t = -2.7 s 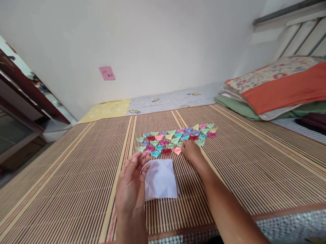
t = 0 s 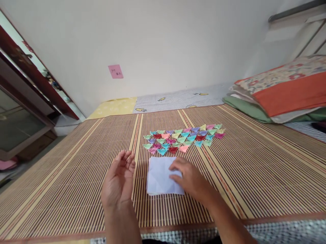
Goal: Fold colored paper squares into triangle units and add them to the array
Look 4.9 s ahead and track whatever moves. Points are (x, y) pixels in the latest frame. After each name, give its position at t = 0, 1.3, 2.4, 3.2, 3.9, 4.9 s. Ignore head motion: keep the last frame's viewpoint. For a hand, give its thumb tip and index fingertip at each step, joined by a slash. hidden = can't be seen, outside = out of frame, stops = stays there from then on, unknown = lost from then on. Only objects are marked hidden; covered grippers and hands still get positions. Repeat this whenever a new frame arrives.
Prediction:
lavender paper square: (165, 176) hidden hidden hidden (180, 179) (174, 158)
pale green paper square: hidden (171, 158) (164, 164) (168, 163) (166, 170) (172, 189)
left hand: (122, 155)/(124, 152) (127, 152)/(131, 151) (157, 155)/(154, 150) unknown
right hand: (173, 173)/(171, 171) (180, 158)/(176, 163) (174, 156)/(172, 166) (173, 154)/(174, 163) (172, 156)/(172, 164) (173, 153)/(176, 159)

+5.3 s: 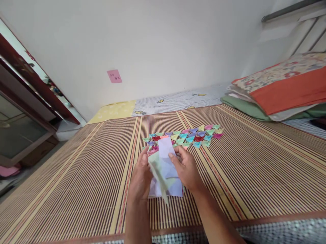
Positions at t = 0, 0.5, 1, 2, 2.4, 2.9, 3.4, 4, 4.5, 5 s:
lavender paper square: (168, 157) (196, 145) (193, 145) (195, 144) (177, 155) (169, 153) (164, 146) (158, 152) (159, 154) (157, 160)
pale green paper square: (159, 176) (161, 179) (169, 174) (157, 173) (172, 178) stops
left hand: (144, 153)/(149, 146) (150, 165)/(147, 162) (154, 171)/(155, 177) (186, 173)/(186, 171) (161, 155)/(165, 157) (155, 158)/(154, 164) (150, 157)/(149, 160) (160, 156)/(153, 153) (146, 155)/(145, 156) (162, 156)/(152, 147)
right hand: (169, 153)/(172, 157) (202, 140)/(202, 141) (200, 140)/(199, 142) (201, 139)/(200, 140) (187, 145)/(186, 147) (184, 147)/(185, 152) (181, 148)/(181, 152) (173, 152)/(178, 148) (171, 155)/(175, 157) (169, 155)/(176, 161)

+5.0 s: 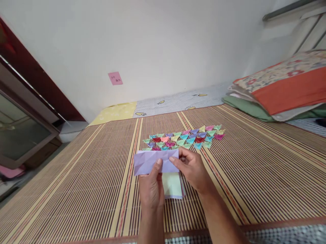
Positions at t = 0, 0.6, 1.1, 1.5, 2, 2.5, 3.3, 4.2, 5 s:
lavender paper square: (156, 162) (161, 164) (169, 156) (158, 157) (156, 158) (159, 151) (153, 152) (166, 153) (168, 162)
left hand: (162, 158)/(152, 149) (166, 158)/(160, 155) (142, 156)/(145, 155) (161, 158)/(159, 168) (159, 158)/(155, 164) (160, 157)/(164, 157) (157, 157)/(154, 155) (169, 160)/(170, 159) (162, 159)/(160, 157)
right hand: (169, 158)/(176, 164) (169, 158)/(173, 161) (177, 153)/(180, 156) (177, 152)/(177, 154) (181, 159)/(174, 148) (173, 156)/(175, 163) (174, 155)/(177, 158) (173, 159)/(174, 160) (178, 165)/(173, 164)

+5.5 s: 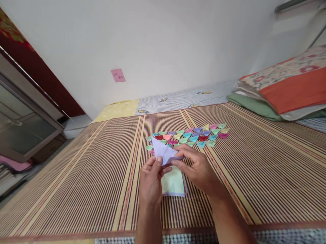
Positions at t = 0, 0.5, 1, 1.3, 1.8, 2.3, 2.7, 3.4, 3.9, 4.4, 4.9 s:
lavender paper square: (165, 152) (167, 152) (163, 152) (161, 152) (167, 153) (174, 164) (174, 163) (167, 159) (167, 158) (173, 164) (184, 168)
left hand: (165, 155)/(164, 155) (170, 156)/(169, 155) (168, 155)/(164, 157) (164, 154)/(162, 155) (168, 157)/(169, 157) (170, 158)/(170, 168) (180, 163)/(176, 168) (171, 159)/(169, 159) (172, 159)/(171, 158) (180, 164)/(182, 165) (182, 167)/(178, 176)
right hand: (173, 159)/(174, 164) (175, 154)/(180, 161) (179, 151)/(182, 154) (189, 142)/(185, 148) (178, 153)/(176, 155) (174, 160)/(173, 162) (176, 160)/(176, 161) (180, 153)/(182, 159) (179, 151)/(180, 151) (177, 159)/(178, 164) (178, 159)/(182, 165)

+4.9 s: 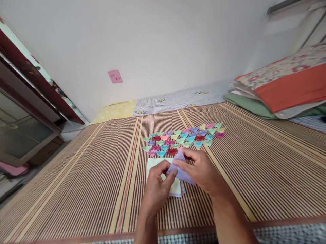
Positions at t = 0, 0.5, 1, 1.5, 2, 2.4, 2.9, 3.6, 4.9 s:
lavender paper square: (180, 168) (170, 163) (168, 163) (168, 162) (168, 162) (174, 165) (171, 169) (162, 164) (171, 167)
left hand: (178, 167)/(175, 177) (167, 162)/(166, 167) (168, 163)/(165, 161) (164, 160)/(165, 158) (164, 159)/(164, 158) (163, 159)/(167, 173) (163, 156)/(169, 162) (157, 155)/(156, 150) (173, 162)/(171, 162)
right hand: (174, 160)/(178, 165) (191, 144)/(188, 145) (168, 165)/(167, 157) (169, 166)/(166, 159) (172, 164)/(165, 159) (169, 162)/(169, 164) (174, 159)/(167, 160) (169, 156)/(169, 158) (171, 157)/(177, 165)

